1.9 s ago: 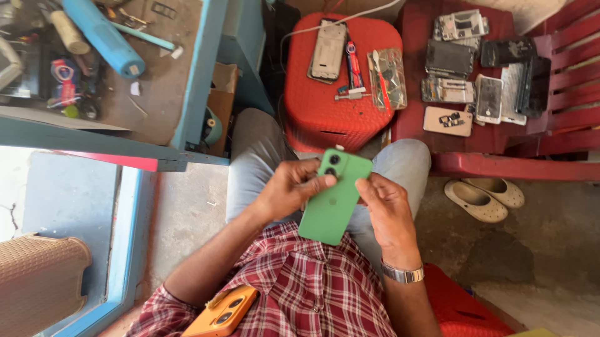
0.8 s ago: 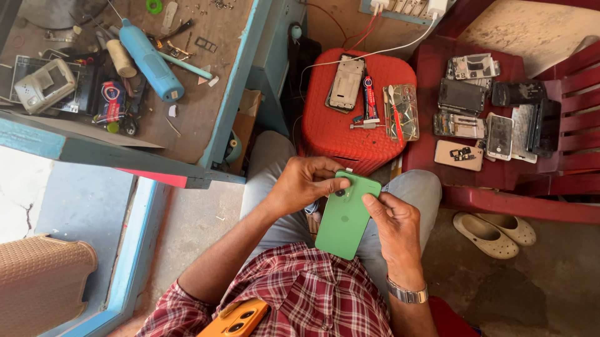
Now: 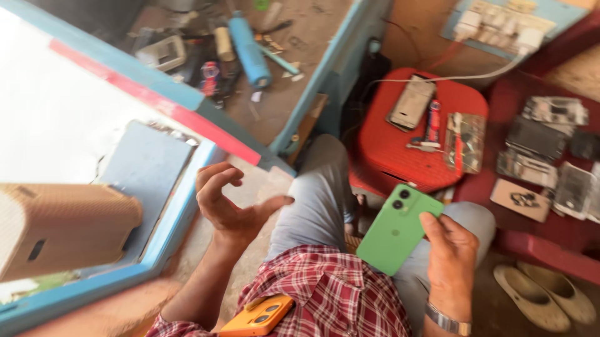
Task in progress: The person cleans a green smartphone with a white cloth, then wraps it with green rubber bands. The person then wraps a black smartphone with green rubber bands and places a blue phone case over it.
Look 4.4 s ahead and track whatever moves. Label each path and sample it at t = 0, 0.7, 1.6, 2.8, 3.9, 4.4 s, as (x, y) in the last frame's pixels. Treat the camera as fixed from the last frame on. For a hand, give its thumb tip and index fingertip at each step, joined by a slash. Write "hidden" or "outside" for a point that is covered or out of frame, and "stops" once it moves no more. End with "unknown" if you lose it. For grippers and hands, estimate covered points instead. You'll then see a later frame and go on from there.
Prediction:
green smartphone with black front: (399, 229) (402, 231) (398, 230) (395, 235) (410, 235) (401, 237)
left hand: (294, 198)/(232, 170) (282, 172)/(238, 160) (308, 236)/(280, 210) (408, 218)/(409, 220) (406, 223)/(410, 214) (403, 227)/(404, 219)
right hand: (427, 216)/(423, 207) (430, 218)/(425, 211) (427, 220)/(421, 213) (420, 222)/(419, 212) (413, 230)/(422, 220) (417, 228)/(419, 222)

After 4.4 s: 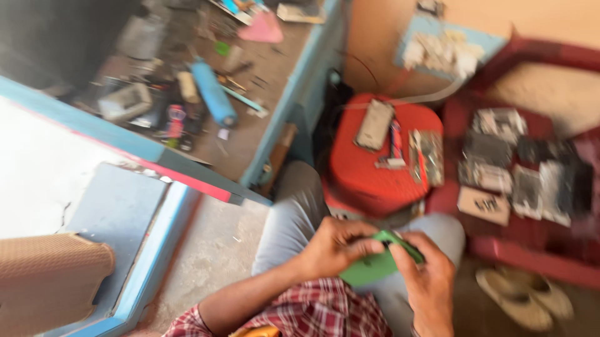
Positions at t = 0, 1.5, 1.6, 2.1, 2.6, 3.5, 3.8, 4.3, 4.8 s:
green smartphone with black front: (380, 258) (381, 240) (380, 240) (362, 243) (339, 228) (343, 191) (338, 203) (351, 221) (353, 227)
white cloth-like sleeve: hidden hidden hidden outside outside outside outside (397, 161) (391, 172)
left hand: (380, 249)/(381, 240) (356, 230)/(359, 230) (357, 236)/(364, 227) (364, 235)/(362, 232) (339, 217)/(343, 220) (338, 190)/(339, 191) (336, 193)/(341, 193) (355, 215)/(352, 219) (360, 225)/(350, 222)
right hand: (394, 248)/(396, 241) (421, 230)/(420, 225) (418, 232)/(416, 226) (397, 233)/(394, 225) (372, 218)/(369, 215) outside outside (391, 204)/(400, 202) (382, 207)/(383, 191)

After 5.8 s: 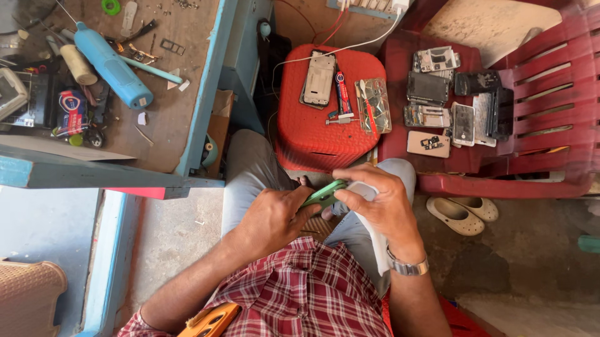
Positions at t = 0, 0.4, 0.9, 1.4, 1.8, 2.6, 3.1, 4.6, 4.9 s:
green smartphone with black front: (319, 197) (319, 210) (320, 216) (325, 212) (328, 215) (319, 218) (303, 218) (292, 216) (293, 197)
white cloth-like sleeve: (373, 225) (369, 239) (366, 246) (359, 248) (358, 249) (355, 254) (354, 255) (353, 246) (360, 257)
left hand: (318, 210)/(303, 205) (322, 217)/(316, 200) (327, 213)/(319, 205) (329, 226)/(313, 213) (327, 228)/(311, 215) (315, 230)/(312, 211) (279, 223)/(283, 203) (313, 203)/(312, 199) (303, 175)/(309, 180)
right hand: (337, 196)/(337, 175) (339, 202)/(339, 188) (342, 205)/(339, 192) (342, 219)/(341, 201) (341, 222)/(337, 205) (344, 215)/(337, 204) (356, 206)/(348, 197) (339, 188)/(330, 184) (339, 195)/(327, 202)

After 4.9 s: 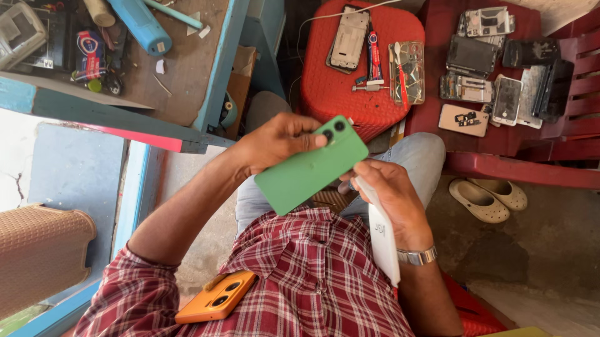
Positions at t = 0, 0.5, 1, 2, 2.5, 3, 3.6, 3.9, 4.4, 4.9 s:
green smartphone with black front: (311, 166) (324, 147) (322, 140) (318, 130) (316, 141) (317, 146) (310, 145) (311, 150) (297, 148) (292, 158)
white cloth-like sleeve: (381, 231) (366, 214) (366, 213) (362, 223) (367, 199) (368, 188) (361, 187) (361, 188) (370, 175) (193, 35)
left hand: (324, 143)/(329, 149) (328, 120)/(333, 125) (325, 136)/(326, 126) (316, 126)/(316, 117) (315, 142)/(314, 131) (315, 147)/(314, 136) (300, 115)/(313, 114) (311, 132)/(314, 114) (299, 131)/(303, 132) (295, 145)/(293, 148)
right hand: (361, 166)/(347, 174) (347, 151)/(341, 159) (346, 153)/(336, 155) (333, 171)/(327, 167) (349, 142)/(337, 135) (348, 124)/(341, 126) (338, 126)/(334, 127) (340, 125)/(334, 124) (348, 107)/(342, 111) outside

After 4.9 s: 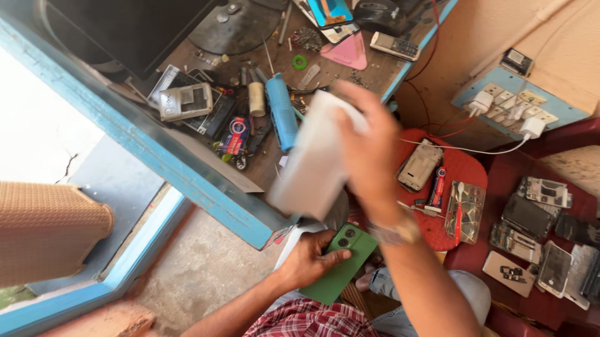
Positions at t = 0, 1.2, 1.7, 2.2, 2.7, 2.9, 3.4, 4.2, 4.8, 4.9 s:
green smartphone with black front: (338, 264) (342, 252) (341, 253) (347, 250) (371, 240) (381, 261) (382, 287) (381, 289) (355, 263) (348, 256)
white cloth-like sleeve: (316, 157) (289, 146) stops
clump of small screws on a magnet: (306, 39) (364, 70) (340, 73) (305, 43) stops
left hand: (347, 255)/(341, 253) (348, 242)/(344, 246) (348, 243)/(345, 243) (357, 239)/(357, 237) (377, 225)/(373, 223) (394, 244)/(391, 233) (393, 266)/(390, 252) (401, 275)/(401, 264) (365, 252)/(363, 246) (358, 244)/(356, 240)
right hand: (338, 115)/(341, 87) (361, 79)/(365, 62) (334, 79)/(347, 67) (306, 41)/(318, 27) (381, 255)/(373, 249) (391, 273)/(377, 264) (421, 297)/(391, 273) (397, 290)/(393, 277) (408, 246)/(401, 247) (437, 235)/(438, 235)

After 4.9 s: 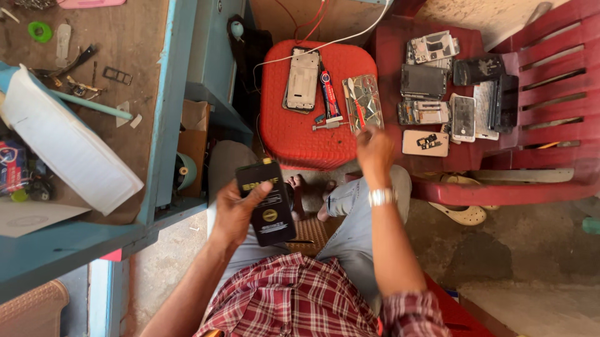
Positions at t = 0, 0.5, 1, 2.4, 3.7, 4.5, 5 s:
green smartphone with black front: (265, 203) (254, 196) (256, 199) (262, 190) (272, 184) (285, 179) (283, 180)
red and white toothbrush: (357, 106) (338, 97) (342, 102) stops
green rubber band: hidden hidden hidden hidden (370, 101) (298, 151) (295, 152)
left hand: (267, 187)/(268, 182) (256, 178)/(255, 168) (259, 181)/(257, 170) (268, 170)/(261, 158) (282, 162)/(281, 154) (296, 154)/(298, 151) (292, 154)/(295, 152)
right hand: (358, 130)/(360, 129) (343, 124)/(347, 126) (354, 109)/(357, 106) (375, 100)/(372, 97) (376, 103)/(372, 103) (345, 148)/(343, 144) (337, 153)/(331, 151)

